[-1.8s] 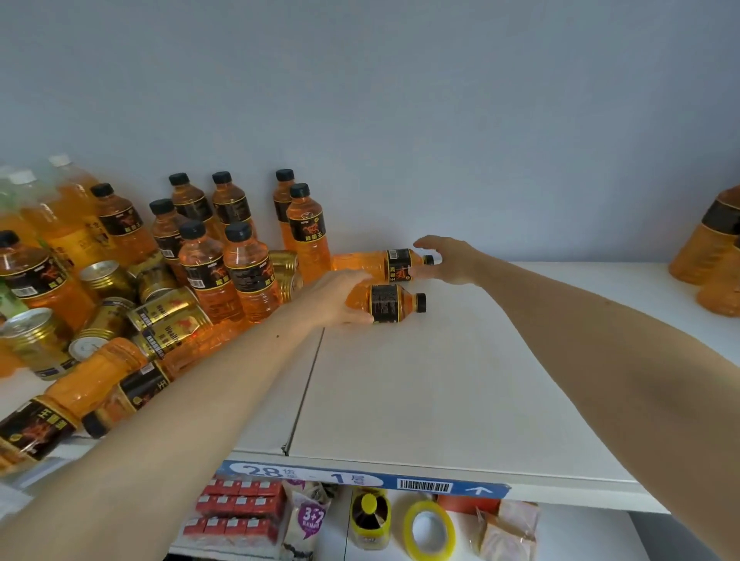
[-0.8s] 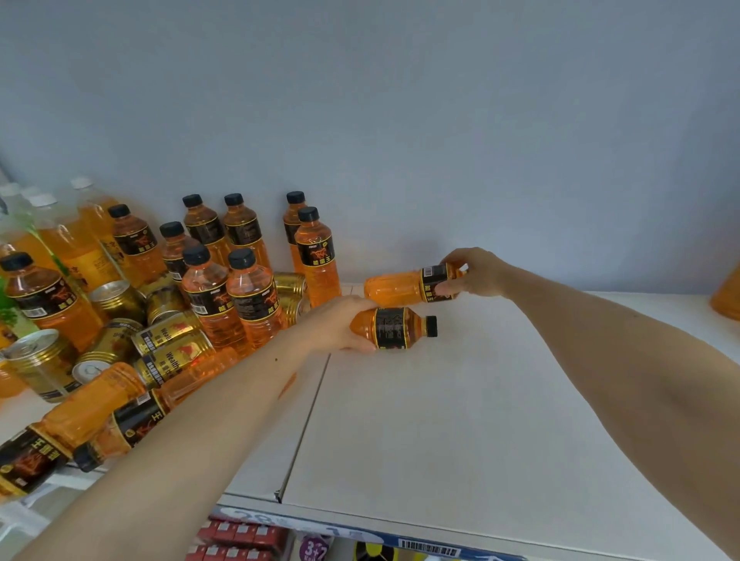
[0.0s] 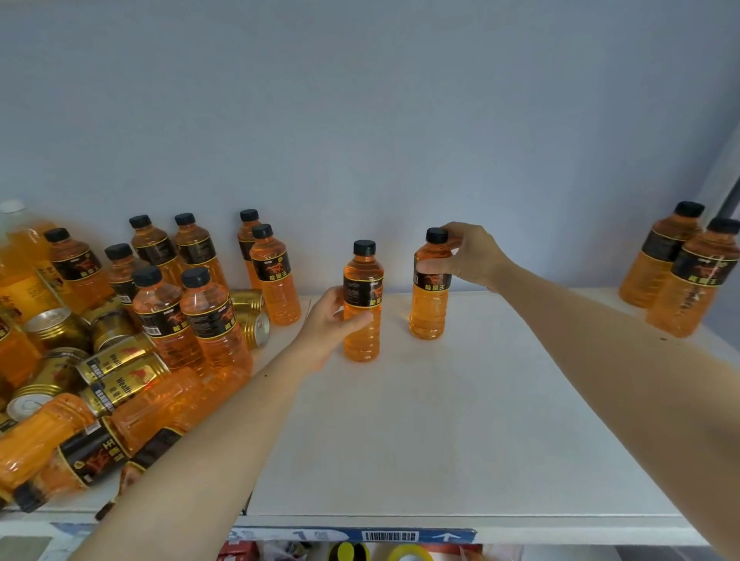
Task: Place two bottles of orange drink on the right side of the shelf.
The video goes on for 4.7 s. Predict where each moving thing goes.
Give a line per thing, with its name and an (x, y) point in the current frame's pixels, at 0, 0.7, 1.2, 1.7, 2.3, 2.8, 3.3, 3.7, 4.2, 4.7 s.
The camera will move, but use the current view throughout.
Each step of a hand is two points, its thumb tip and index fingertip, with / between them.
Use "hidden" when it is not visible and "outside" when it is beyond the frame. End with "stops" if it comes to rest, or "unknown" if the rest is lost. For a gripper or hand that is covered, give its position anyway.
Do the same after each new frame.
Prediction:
orange drink bottle with black cap and label: (362, 303) (354, 305) (374, 296) (466, 301) (597, 301) (586, 281) (557, 272) (551, 272) (552, 265) (554, 259)
orange drink bottle with black cap and label: (431, 285) (427, 285) (453, 288) (563, 306) (723, 323) (669, 298) (619, 276) (620, 277) (609, 263) (602, 259)
left hand: (373, 315)/(358, 290) (383, 325)/(350, 296) (393, 316)/(367, 289) (486, 326)/(463, 293) (631, 321)/(587, 291) (614, 299)/(578, 274) (581, 291)/(556, 269) (574, 300)/(545, 276) (573, 296)/(547, 279) (576, 291)/(548, 270)
right hand: (417, 265)/(426, 242) (415, 318)/(428, 285) (437, 317)/(451, 287) (536, 335)/(559, 300) (694, 356)/(708, 308) (644, 326)/(662, 279) (602, 302)/(620, 273) (599, 314)/(625, 294) (593, 302)/(623, 288) (589, 298)/(620, 279)

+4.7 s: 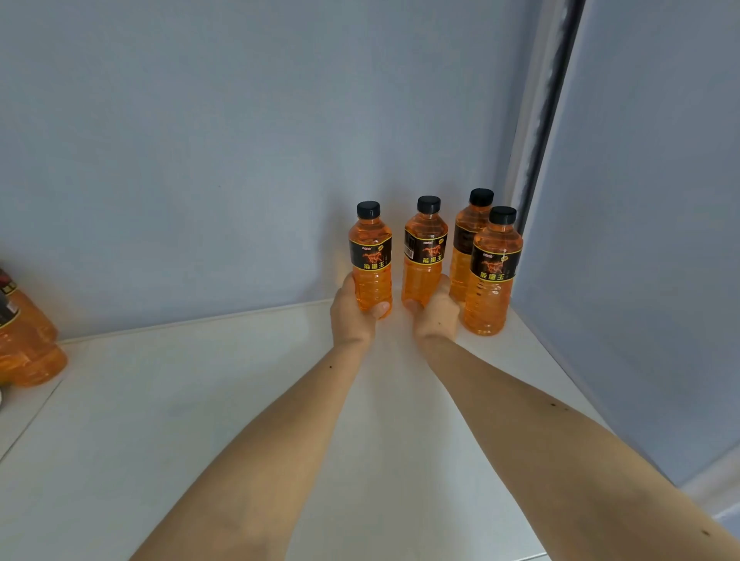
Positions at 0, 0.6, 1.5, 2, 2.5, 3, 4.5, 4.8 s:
orange drink bottle with black cap and label: outside outside outside outside outside outside outside (2, 390)
orange drink bottle with black cap and label: outside outside outside outside outside outside (124, 354) (134, 350)
left hand: (392, 296)/(367, 274) (372, 315)/(344, 289) outside outside outside outside (7, 405)/outside (45, 429)/(7, 371)
right hand: (413, 300)/(442, 275) (404, 319)/(436, 300) (92, 424)/(100, 393) outside outside outside (85, 391)/(143, 340) (108, 406)/(157, 357)

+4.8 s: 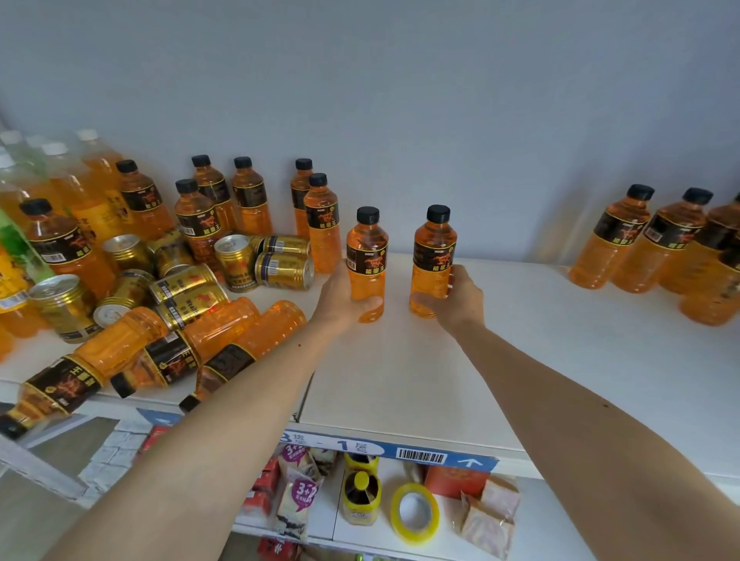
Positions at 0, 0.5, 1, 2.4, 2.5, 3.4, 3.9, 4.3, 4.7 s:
orange drink bottle with black cap and label: (367, 265) (451, 265) (601, 269) (629, 256) (629, 256) (622, 263) stops
orange drink bottle with black cap and label: (432, 261) (544, 276) (691, 275) (684, 263) (684, 262) (682, 269) stops
left hand: (386, 297)/(358, 254) (466, 295)/(441, 262) (617, 302)/(579, 268) (630, 296)/(599, 272) (628, 296)/(598, 272) (527, 311)/(513, 293) (342, 301)/(331, 286) (292, 246)/(283, 237) (290, 217)/(279, 195)
right hand: (414, 295)/(440, 271) (517, 306)/(549, 285) (658, 300)/(689, 280) (649, 304)/(673, 293) (649, 303)/(672, 292) (599, 320)/(623, 306) (421, 294)/(438, 278) (343, 244)/(362, 223) (310, 241)/(345, 217)

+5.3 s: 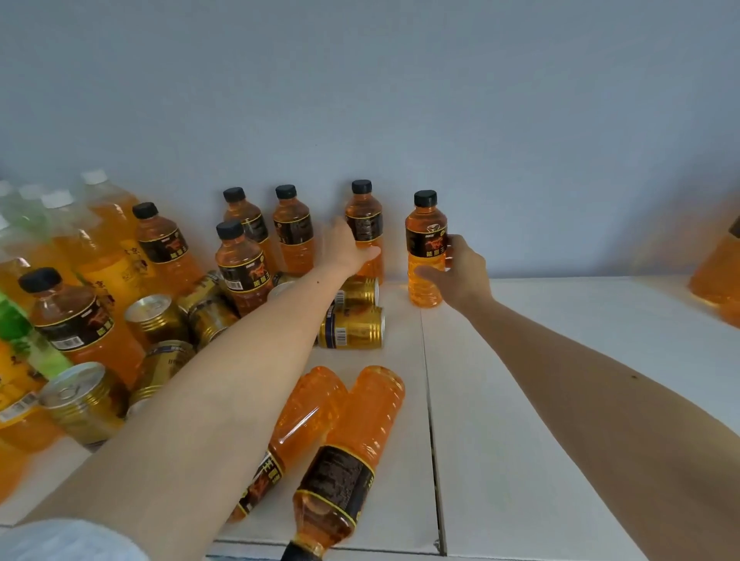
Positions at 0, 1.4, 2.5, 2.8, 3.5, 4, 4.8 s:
orange drink bottle with black cap and label: (364, 230) (372, 236) (656, 261) (684, 263) (683, 249) (698, 248) (693, 243)
orange drink bottle with black cap and label: (427, 249) (440, 251) outside outside outside outside outside
left hand: (377, 246)/(351, 223) (388, 262)/(369, 238) (698, 294)/(638, 262) (726, 292)/(667, 261) (719, 281)/(663, 248) (707, 254)/(675, 241) (700, 244)/(692, 245)
right hand: (417, 269)/(438, 244) (426, 278)/(447, 259) outside outside outside outside (717, 325)/outside

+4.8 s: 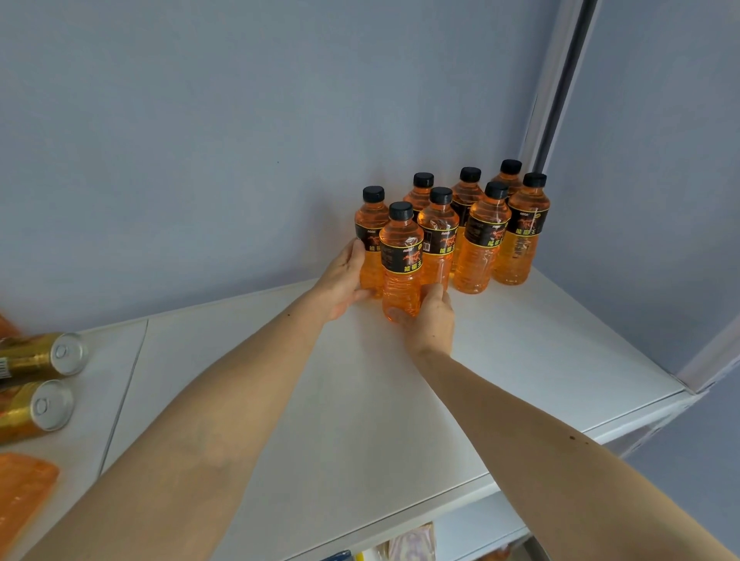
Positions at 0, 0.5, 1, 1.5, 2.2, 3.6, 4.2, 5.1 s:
orange drink bottle with black cap and label: (21, 492) (21, 492) (21, 492) (21, 492) (21, 492) outside outside (77, 403)
left hand: (365, 241)/(373, 240) (371, 226)/(372, 215) (373, 223)/(367, 213) (366, 224)/(368, 219) (302, 292)/(296, 288) outside outside outside
right hand: (391, 307)/(421, 287) (390, 303)/(420, 283) (390, 302)/(418, 285) (388, 301)/(419, 286) (360, 320)/(379, 310) outside outside (19, 488)/(58, 414)

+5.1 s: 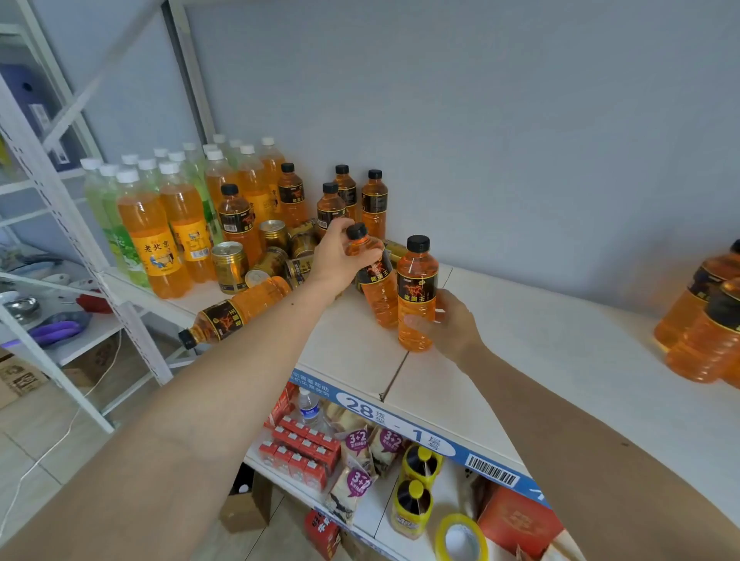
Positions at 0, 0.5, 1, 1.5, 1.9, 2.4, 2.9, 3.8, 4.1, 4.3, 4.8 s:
orange drink bottle with black cap and label: (373, 275) (397, 277) (396, 278) (484, 297) (687, 349) outside outside outside outside outside outside
orange drink bottle with black cap and label: (416, 294) (454, 296) (459, 296) (570, 331) outside outside outside outside outside outside outside
left hand: (380, 253)/(358, 226) (414, 271)/(400, 235) (412, 302)/(394, 267) (499, 325)/(476, 289) (717, 386)/(677, 337) outside outside outside outside outside (506, 339)/(490, 320)
right hand: (404, 316)/(422, 292) (441, 316)/(460, 295) (444, 322)/(464, 301) (551, 357)/(579, 337) outside outside outside outside outside outside (558, 349)/(573, 351)

